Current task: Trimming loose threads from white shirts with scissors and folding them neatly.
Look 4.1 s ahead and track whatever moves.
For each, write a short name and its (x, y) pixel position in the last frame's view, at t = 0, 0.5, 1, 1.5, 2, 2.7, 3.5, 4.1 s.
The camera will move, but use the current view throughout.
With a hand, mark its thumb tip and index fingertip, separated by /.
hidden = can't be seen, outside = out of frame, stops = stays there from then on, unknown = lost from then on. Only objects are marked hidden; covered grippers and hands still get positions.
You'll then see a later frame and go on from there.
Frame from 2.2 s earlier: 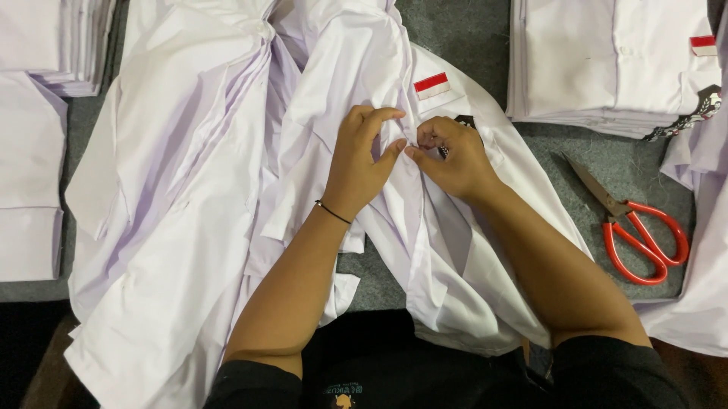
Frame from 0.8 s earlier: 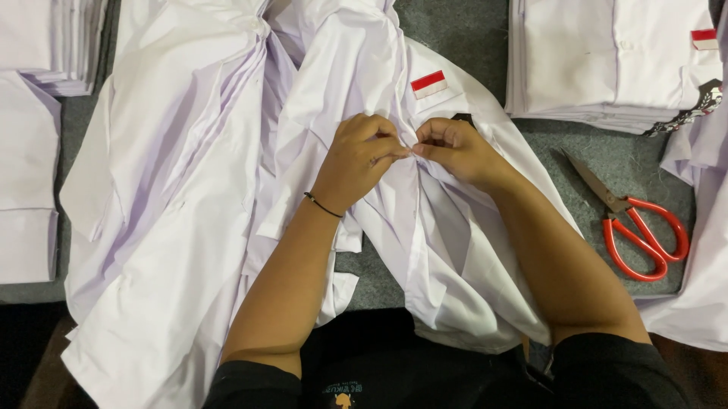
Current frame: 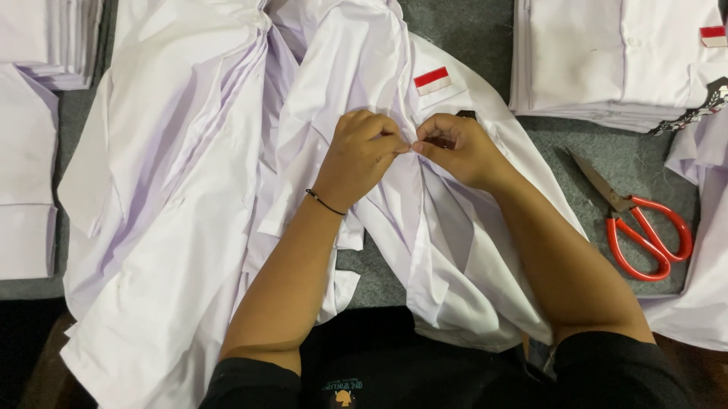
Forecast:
left hand: (404, 142)/(401, 151) (406, 141)/(405, 137) (405, 145)/(401, 143) (398, 144)/(411, 148) (405, 145)/(406, 147) (418, 218)/(412, 208) (376, 143)/(380, 135) (419, 187)/(391, 198)
right hand: (418, 149)/(418, 143) (408, 151)/(416, 141) (415, 145)/(415, 139) (419, 141)/(417, 139) (416, 140)/(417, 145) (452, 225)/(468, 202) (459, 249)/(462, 249) (381, 22)/(422, 36)

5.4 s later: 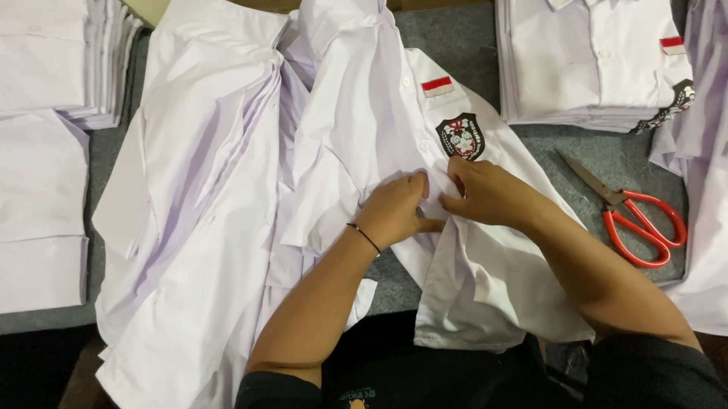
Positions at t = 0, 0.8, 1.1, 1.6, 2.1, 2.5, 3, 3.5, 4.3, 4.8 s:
left hand: (447, 226)/(424, 200) (459, 205)/(449, 198) (461, 208)/(452, 200) (461, 208)/(455, 199) (461, 207)/(461, 198) (462, 212)/(457, 199) (460, 209)/(453, 191) (459, 207)/(443, 188) (462, 204)/(439, 188) (459, 207)/(451, 171)
right hand: (440, 203)/(463, 191) (462, 192)/(455, 189) (472, 199)/(460, 194) (474, 204)/(474, 196) (469, 205)/(470, 195) (467, 206)/(469, 198) (468, 202)/(466, 195) (465, 195)/(461, 193) (463, 199)/(457, 197) (455, 206)/(449, 197)

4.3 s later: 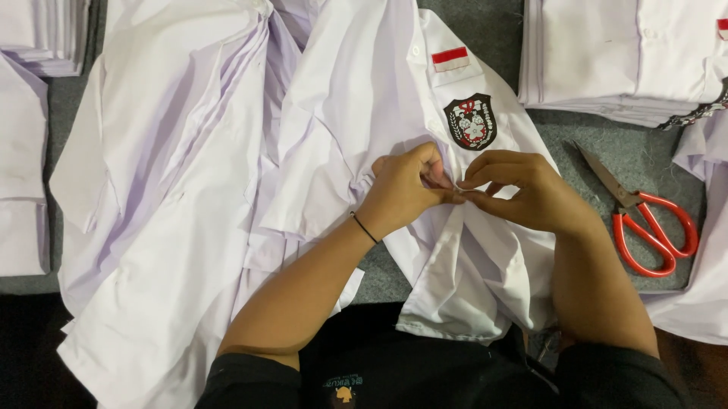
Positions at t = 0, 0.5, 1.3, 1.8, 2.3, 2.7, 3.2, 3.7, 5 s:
white shirt with flag patch and crest: (441, 151) (438, 169) (441, 154) (441, 156) (440, 155) (438, 166) (432, 160) (431, 160) (434, 169)
left hand: (465, 200)/(441, 179) (461, 203)/(457, 162) (444, 183)/(439, 178) (444, 182)/(444, 185) (437, 177)/(448, 175) (438, 154)/(436, 159) (418, 129)/(410, 132) (415, 157)/(411, 143) (408, 159)/(415, 141)
right hand: (467, 196)/(461, 193) (458, 202)/(452, 191) (453, 198)/(454, 187) (464, 185)/(462, 187) (459, 176)/(456, 175) (451, 192)/(458, 170) (449, 75)/(467, 98) (430, 105)/(456, 70) (544, 163)/(530, 103)

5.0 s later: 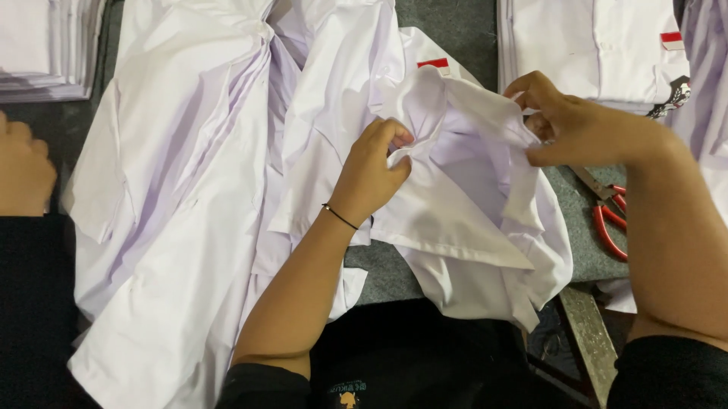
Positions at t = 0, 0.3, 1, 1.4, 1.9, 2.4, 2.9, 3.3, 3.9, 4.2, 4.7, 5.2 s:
left hand: (403, 161)/(408, 144) (399, 158)/(413, 143) (422, 151)/(434, 155) (432, 157)/(436, 161) (437, 161)/(436, 175) (429, 155)/(437, 156) (436, 163)/(443, 169) (435, 159)/(440, 162) (436, 159)/(437, 160) (435, 155)/(434, 162) (434, 156)/(434, 157) (433, 160)/(437, 154)
right hand: (523, 157)/(507, 106) (509, 145)/(499, 139) (452, 164)/(452, 171) (453, 166)/(454, 173) (453, 161)/(455, 168) (456, 159)/(456, 164) (456, 156)/(456, 161) (452, 157)/(453, 161) (447, 159)/(447, 160) (438, 167)/(445, 160) stops

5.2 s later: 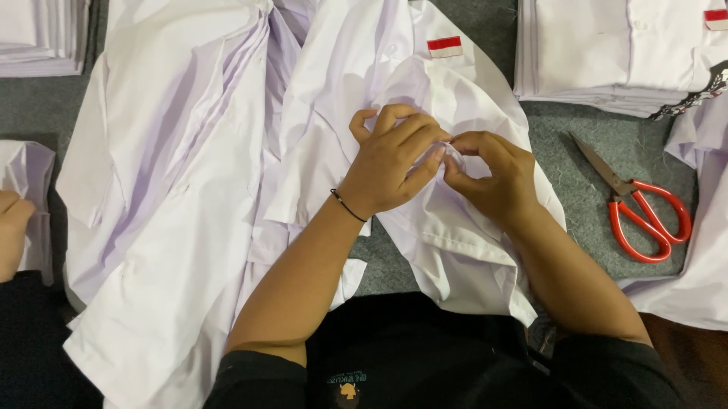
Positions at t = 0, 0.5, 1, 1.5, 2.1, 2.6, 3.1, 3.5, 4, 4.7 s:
white shirt with flag patch and crest: (435, 159) (438, 163) (438, 164) (420, 165) (443, 188) (443, 216) (444, 220) (444, 224) (445, 233) (429, 228)
left hand: (441, 149)/(446, 142) (435, 141)/(438, 152) (432, 144)/(439, 157) (356, 90)/(347, 61) (266, 114)/(262, 104) (284, 275)/(246, 223) (315, 108)/(303, 77) (262, 123)/(272, 119) (302, 175)/(336, 119) (419, 169)/(409, 102)
right hand: (445, 154)/(455, 152) (452, 146)/(455, 152) (451, 147)/(452, 151) (431, 241)/(466, 184) (641, 224)/(637, 229) (665, 317)/(658, 302) (656, 318)/(644, 288) (652, 331)/(650, 332) (690, 344)/(658, 295) (423, 135)/(432, 132)

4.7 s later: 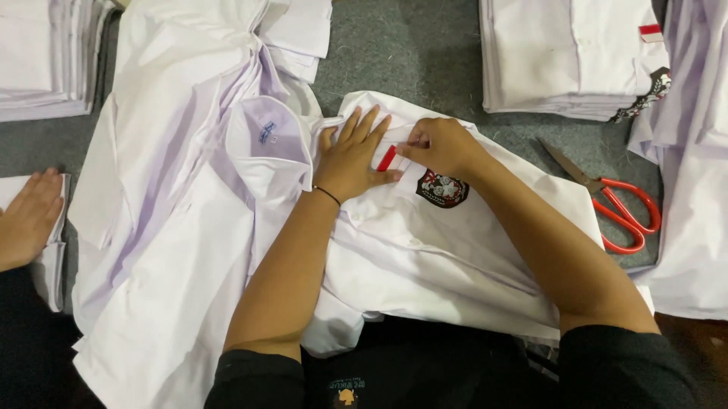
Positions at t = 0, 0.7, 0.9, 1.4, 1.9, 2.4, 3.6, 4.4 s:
red-handled scissors: (602, 193) (602, 193) (602, 193) (602, 193) (602, 193) (602, 193) (602, 193) (588, 183)
left hand: (401, 178)/(388, 119) (399, 174)/(387, 117) (382, 155)/(384, 113) (376, 151)/(382, 122) (383, 183)/(392, 169) (397, 181)/(398, 177) (398, 186)/(396, 186) (403, 179)/(397, 188)
right hand: (403, 148)/(412, 145) (431, 115)/(428, 114) (470, 91)/(474, 63) (395, 185)/(395, 179) (394, 168)/(397, 166) (433, 151)/(434, 149) (418, 201)/(415, 202) (573, 182)/(578, 166)

